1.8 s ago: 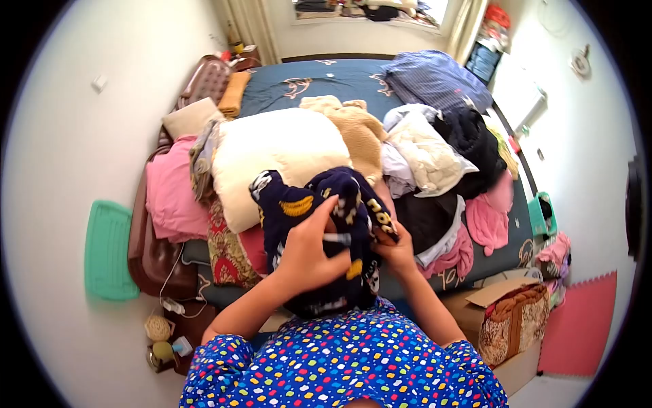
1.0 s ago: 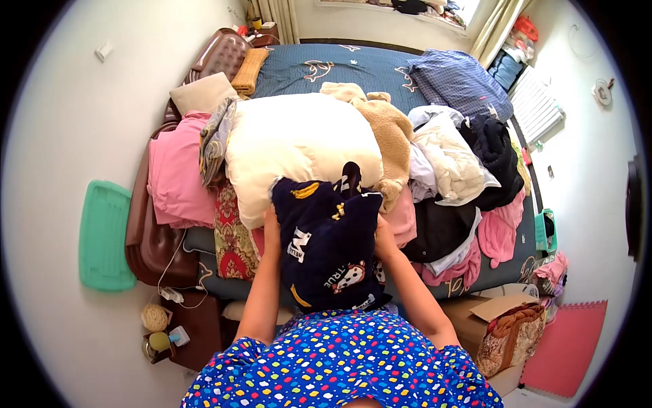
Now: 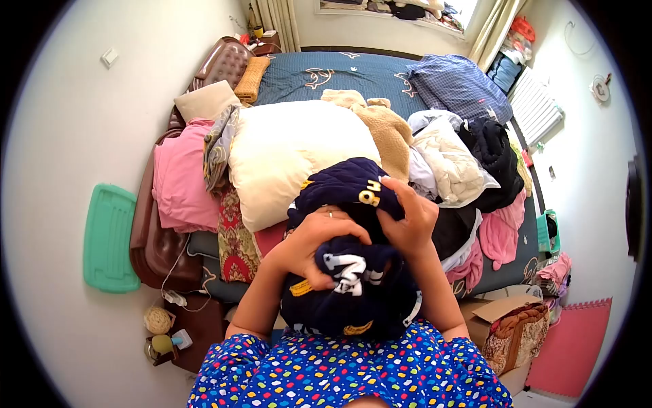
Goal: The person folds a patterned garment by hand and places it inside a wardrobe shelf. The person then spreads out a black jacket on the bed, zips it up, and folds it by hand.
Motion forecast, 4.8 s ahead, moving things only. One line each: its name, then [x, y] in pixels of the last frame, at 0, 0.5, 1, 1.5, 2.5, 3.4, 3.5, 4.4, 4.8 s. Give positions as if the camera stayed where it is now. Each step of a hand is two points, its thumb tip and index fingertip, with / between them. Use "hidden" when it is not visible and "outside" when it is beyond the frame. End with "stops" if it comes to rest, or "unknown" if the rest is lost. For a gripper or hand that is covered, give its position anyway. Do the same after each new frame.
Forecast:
navy monkey-print garment: [348, 255] [344, 268] [342, 265] [330, 250] [320, 251] [325, 239] [321, 240] [335, 217] [339, 168]
left hand: [335, 288]/[363, 240] [337, 266]/[363, 230] [338, 224]/[341, 209] [338, 270]/[306, 220] [319, 230]/[304, 207] [336, 232]/[331, 208] [326, 220]/[320, 209] [304, 237]/[293, 199] [346, 198]/[344, 168]
right hand: [382, 205]/[386, 177] [373, 207]/[362, 182] [348, 242]/[347, 222] [347, 204]/[352, 194] [319, 211]/[312, 198] [341, 207]/[342, 203] [330, 226]/[332, 219] [358, 192]/[358, 177] [373, 158]/[378, 149]

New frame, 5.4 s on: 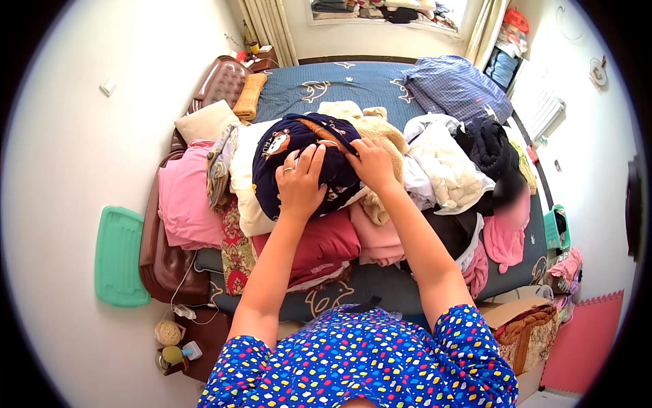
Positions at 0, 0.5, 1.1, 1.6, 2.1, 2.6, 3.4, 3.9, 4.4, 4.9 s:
navy monkey-print garment: [308, 165] [309, 162] [305, 165] [320, 173] [322, 179] [313, 185] [357, 209] outside outside hidden
left hand: [321, 182]/[323, 147] [321, 178]/[321, 144] [326, 193]/[327, 174] [334, 189]/[327, 155] [333, 183]/[326, 161] [309, 149]/[306, 137] [334, 223]/[323, 203] outside unknown
right hand: [346, 154]/[352, 147] [353, 168]/[350, 166] [334, 184]/[338, 175] [339, 153]/[343, 147] [324, 186]/[325, 171] [325, 168]/[330, 141] [399, 179]/[380, 170] unknown

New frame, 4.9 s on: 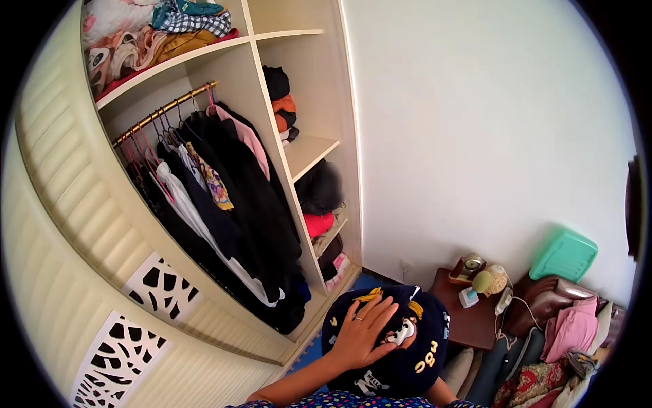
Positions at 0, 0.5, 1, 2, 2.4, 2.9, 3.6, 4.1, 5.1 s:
navy monkey-print garment: [387, 342] [397, 256] [391, 219] [349, 173] [318, 127] [307, 134] [313, 120] [309, 135] [304, 139]
orange and black padded jacket: [284, 112] [284, 112] [284, 112] [284, 112] [284, 112] [284, 112] [284, 112] [265, 116] [262, 106]
folded black jacket: [275, 83] [275, 83] [275, 83] [275, 83] [275, 83] [275, 83] [275, 83] [255, 88] [253, 78]
left hand: [397, 345]/[395, 305] [406, 250]/[398, 221] [408, 218]/[397, 191] [375, 168]/[367, 155] [354, 123]/[343, 110] [299, 109]/[291, 109] [288, 94]/[285, 92] [272, 116]/[263, 99] [263, 94]/[265, 90]

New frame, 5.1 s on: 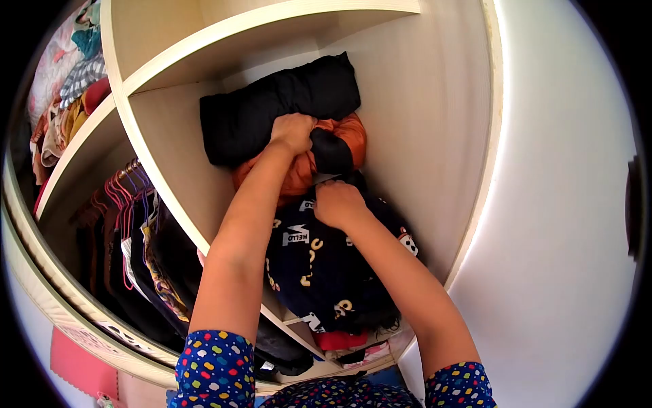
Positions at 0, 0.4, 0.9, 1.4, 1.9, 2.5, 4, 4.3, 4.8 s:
orange and black padded jacket: [304, 156] [303, 162] [309, 169] [314, 154] [319, 149] [308, 147] hidden outside outside
folded black jacket: [280, 105] [281, 107] [283, 112] [274, 94] [279, 111] [304, 155] stops
left hand: [302, 137]/[313, 126] [310, 142]/[313, 131] [301, 127]/[305, 93] [268, 111]/[273, 68] [283, 130]/[288, 99] [325, 148]/[292, 97] unknown
right hand: [320, 198]/[322, 193] [307, 138]/[316, 150] [316, 144]/[324, 152] [325, 145]/[330, 139] [334, 138]/[341, 128] [328, 160]/[333, 137] [340, 286]/[341, 257] [343, 286]/[343, 258] [344, 282]/[344, 255]

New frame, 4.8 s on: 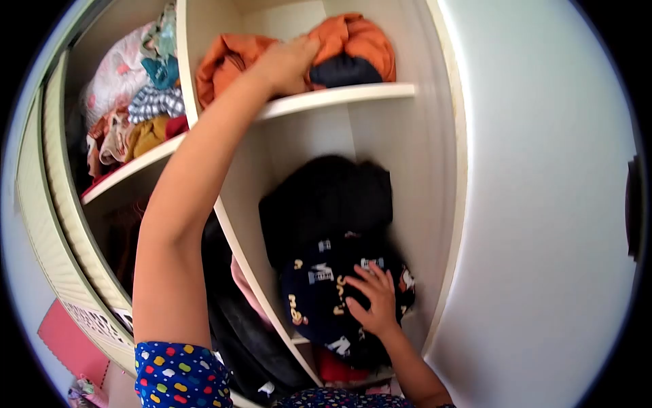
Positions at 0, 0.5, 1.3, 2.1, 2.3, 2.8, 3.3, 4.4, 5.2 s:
navy monkey-print garment: [344, 294] [347, 296] [341, 253] [317, 164] [319, 168] [350, 275] [338, 276] stops
orange and black padded jacket: [297, 63] [290, 85] [290, 85] [290, 85] [290, 85] [290, 85] [290, 85] [290, 85] [279, 53]
left hand: [322, 89]/[314, 53] [345, 273]/[331, 243] [340, 266]/[325, 230] [317, 170]/[304, 143] [306, 161]/[294, 145] [317, 276]/[320, 250] [320, 280]/[330, 259] [234, 87]/[254, 17] [252, 9]/[258, 7]
right hand: [346, 300]/[348, 280] [386, 348]/[398, 336] [365, 298]/[374, 279] [357, 219]/[356, 215] [348, 230]/[352, 210] [372, 230]/[363, 227] [378, 297]/[385, 283] [323, 138]/[303, 118] [336, 13]/outside

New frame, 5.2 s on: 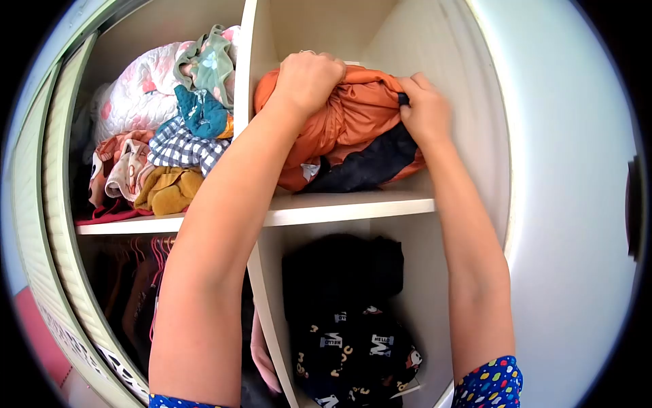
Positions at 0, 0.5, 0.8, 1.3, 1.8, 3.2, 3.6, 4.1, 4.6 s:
orange and black padded jacket: [341, 131] [346, 140] [351, 149] [337, 157] [315, 157] [311, 160] [268, 192] hidden hidden
left hand: [324, 70]/[328, 68] [334, 98]/[333, 100] [313, 169]/[339, 135] [295, 134]/[321, 104] [249, 225]/[227, 202] [226, 230]/[215, 228] [229, 232]/[218, 225] [250, 333]/[258, 317] [347, 395]/[347, 367]
right hand: [407, 100]/[396, 82] [412, 106]/[397, 95] [407, 149]/[403, 135] [396, 182]/[371, 150] [307, 180]/[307, 138] [296, 213]/[292, 203] [370, 346]/[344, 340] [410, 390]/[406, 383] [379, 384]/[379, 373]

